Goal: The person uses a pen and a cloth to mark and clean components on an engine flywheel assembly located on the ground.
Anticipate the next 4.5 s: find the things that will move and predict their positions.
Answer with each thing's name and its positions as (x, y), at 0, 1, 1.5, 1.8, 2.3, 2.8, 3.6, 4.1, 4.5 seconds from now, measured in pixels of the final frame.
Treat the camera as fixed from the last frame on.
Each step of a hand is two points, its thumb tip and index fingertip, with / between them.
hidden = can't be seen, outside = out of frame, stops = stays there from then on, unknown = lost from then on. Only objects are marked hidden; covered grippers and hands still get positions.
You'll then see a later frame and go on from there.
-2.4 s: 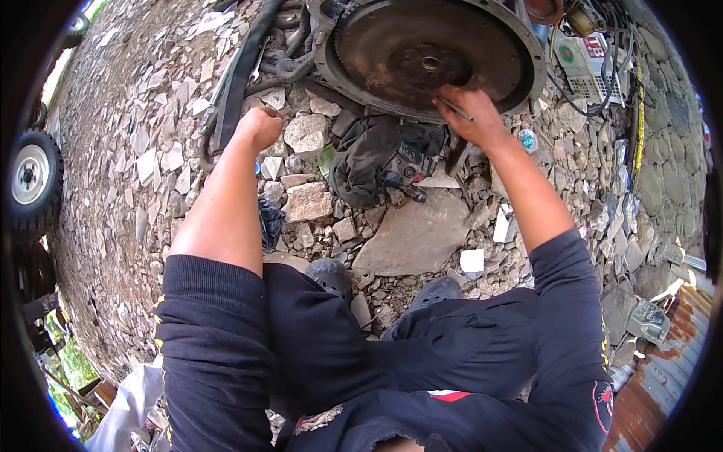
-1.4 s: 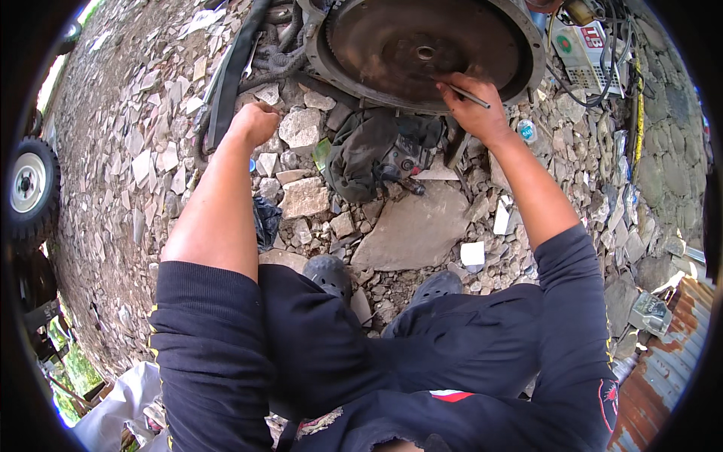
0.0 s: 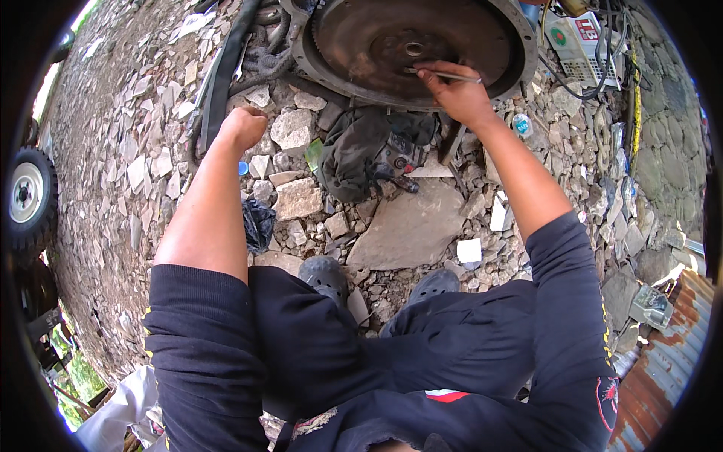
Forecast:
thin silver-handled pen-like brush: (445, 75) (450, 107) (397, 105) (437, 89) (420, 97) (433, 80) (455, 100) (449, 110) (434, 120)
left hand: (261, 123)/(263, 120) outside outside/(258, 4) outside outside outside (279, 14)/(285, 15) (277, 23)/(280, 23) (281, 20)/(285, 24)
right hand: (415, 79)/(411, 71) (436, 93)/(429, 80) (403, 89)/(393, 74) (420, 77)/(419, 66) (406, 79)/(407, 71) (412, 63)/(410, 56) (435, 89)/(429, 76) (436, 96)/(429, 80) (415, 105)/(407, 92)

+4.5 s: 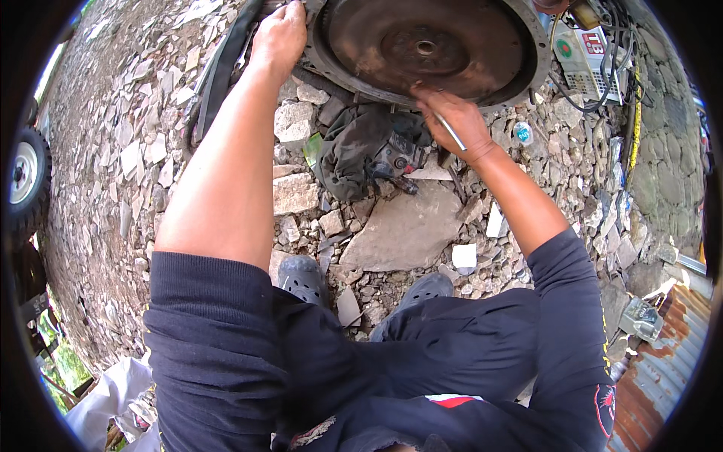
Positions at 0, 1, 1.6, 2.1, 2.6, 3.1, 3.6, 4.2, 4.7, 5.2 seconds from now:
thin silver-handled pen-like brush: (442, 121) (446, 80) (470, 142) (412, 134) (401, 124) (417, 142) (416, 136) (384, 139) (412, 138) (395, 130)
left hand: (294, 6)/(297, 11) (294, 5)/(295, 12) (283, 16)/(286, 15) (293, 12)/(284, 16) (298, 10)/(286, 15) stops
right hand: (423, 105)/(417, 91) (413, 79)/(407, 70) (459, 133)/(457, 125) (406, 133)/(407, 129) (396, 123)/(393, 121) (409, 135)/(405, 123) (399, 134)/(394, 121) (389, 136)/(383, 123) (403, 134)/(399, 124) (389, 126)/(388, 111)

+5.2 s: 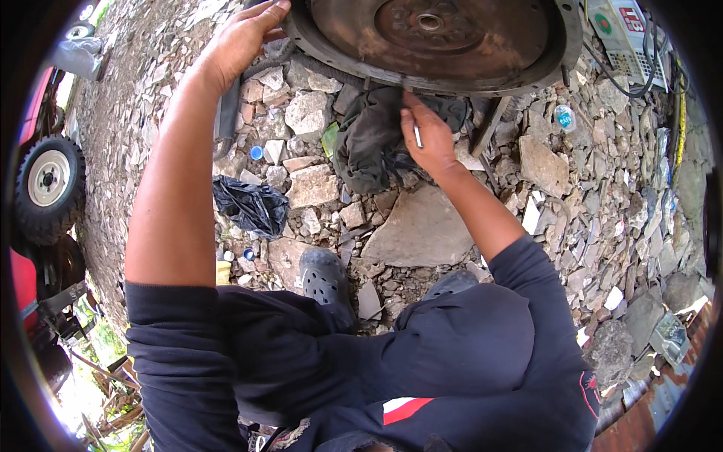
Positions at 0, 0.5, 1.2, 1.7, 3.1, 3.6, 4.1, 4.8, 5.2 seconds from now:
thin silver-handled pen-like brush: (412, 118) (399, 125) (388, 129) (395, 123) (331, 36) (382, 45) (414, 48) (465, 11) (499, 3)
left hand: (280, 5)/(275, 7) (281, 5)/(278, 8) (292, 2)/(286, 6) (291, 2)/(283, 6) (294, 5)/(296, 6) (299, 4)/(302, 3) (294, 7)/outside stops
right hand: (404, 113)/(404, 97) (391, 120)/(391, 102) (380, 125)/(377, 103) (386, 116)/(388, 102) (314, 35)/(317, 19) (363, 44)/(360, 29) (393, 28)/(386, 11) outside outside

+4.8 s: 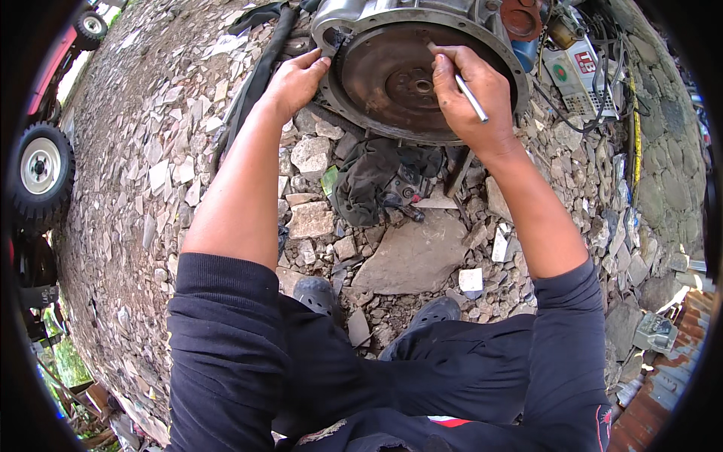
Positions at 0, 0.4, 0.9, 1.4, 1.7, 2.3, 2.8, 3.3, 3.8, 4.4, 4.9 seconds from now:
thin silver-handled pen-like brush: (456, 80) (477, 75) (434, 84) (346, 104) (373, 73) (359, 85) (345, 92) (340, 107) (336, 134) (348, 131) (384, 155)
left hand: (328, 59)/(316, 51) (329, 58)/(315, 49) (327, 53)/(323, 50) (319, 54)/(321, 53) (322, 43)/(327, 41) (307, 42)/(318, 39) (309, 78)/(315, 78) (301, 116)/(304, 119) (299, 123)/(302, 125) stops
right hand: (437, 64)/(438, 55) (451, 52)/(452, 47) (418, 55)/(423, 54) (337, 85)/(344, 86) (359, 53)/(371, 58) (354, 60)/(358, 58) (343, 71)/(344, 68) (335, 94)/(338, 89) (332, 111)/(335, 102) (346, 132)/(344, 124) (382, 148)/(381, 142)

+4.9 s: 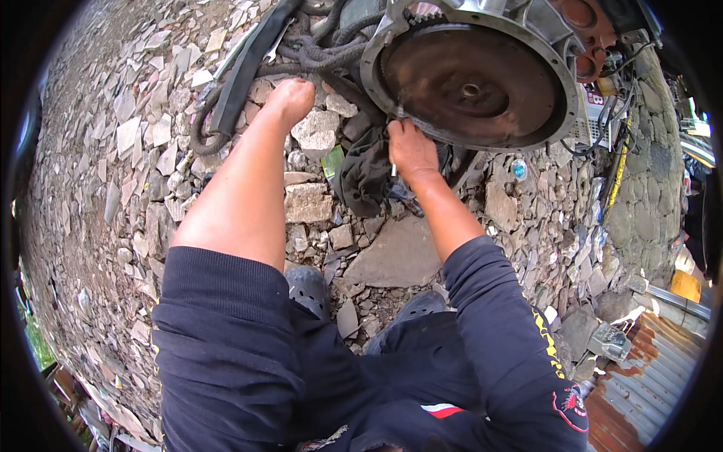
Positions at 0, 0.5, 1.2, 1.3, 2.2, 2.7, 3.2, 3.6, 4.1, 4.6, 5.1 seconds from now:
thin silver-handled pen-like brush: (396, 145) (415, 138) (557, 140) (552, 134) (545, 112) (555, 119) (558, 130) (544, 122) (551, 169) (535, 162) (523, 170)
left hand: (305, 91)/(310, 93) (321, 92)/(323, 96) (325, 84)/(324, 81) (321, 83)/(321, 80) (319, 86)/(317, 85) (326, 90)/(326, 91) (320, 93)/(323, 92) (309, 95)/(310, 97) (301, 96)/(303, 99) (253, 101)/(253, 106) (229, 103)/(229, 106)
right hand: (396, 136)/(396, 130) (415, 152)/(413, 144) (549, 125)/(553, 110) (545, 109)/(547, 91) (548, 98)/(549, 81) (547, 91)/(547, 74) (547, 100)/(548, 87) (549, 111)/(550, 97) (549, 148)/(548, 137) (537, 147)/(533, 138) (529, 156)/(527, 145)

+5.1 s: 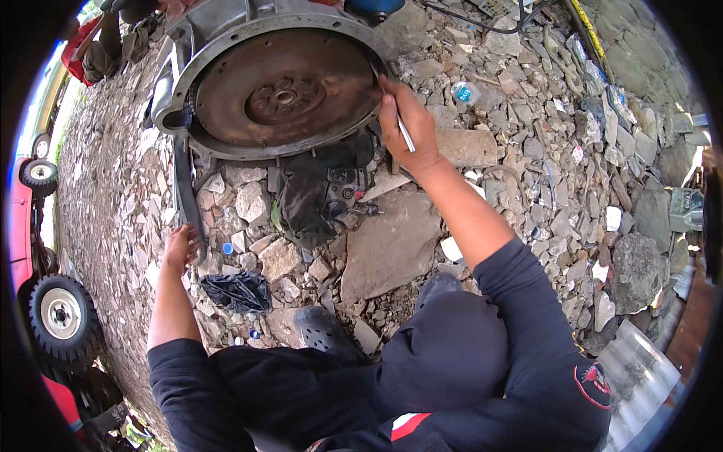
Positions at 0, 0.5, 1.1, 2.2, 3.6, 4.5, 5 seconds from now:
thin silver-handled pen-like brush: (394, 112) (382, 100) (370, 110) (393, 130) (395, 118) (403, 105) (384, 149)
left hand: (187, 226)/(192, 224) (190, 235)/(197, 234) (190, 234)/(197, 233) (187, 245)/(193, 244) (204, 216)/(211, 213) (201, 222)/(208, 221) (196, 233)/(204, 232)
right hand: (383, 95)/(380, 84) (374, 81)/(369, 66) (353, 89)/(347, 76) (385, 125)/(386, 119) (385, 108)/(381, 97) (386, 99)/(387, 78) (374, 145)/(371, 130)

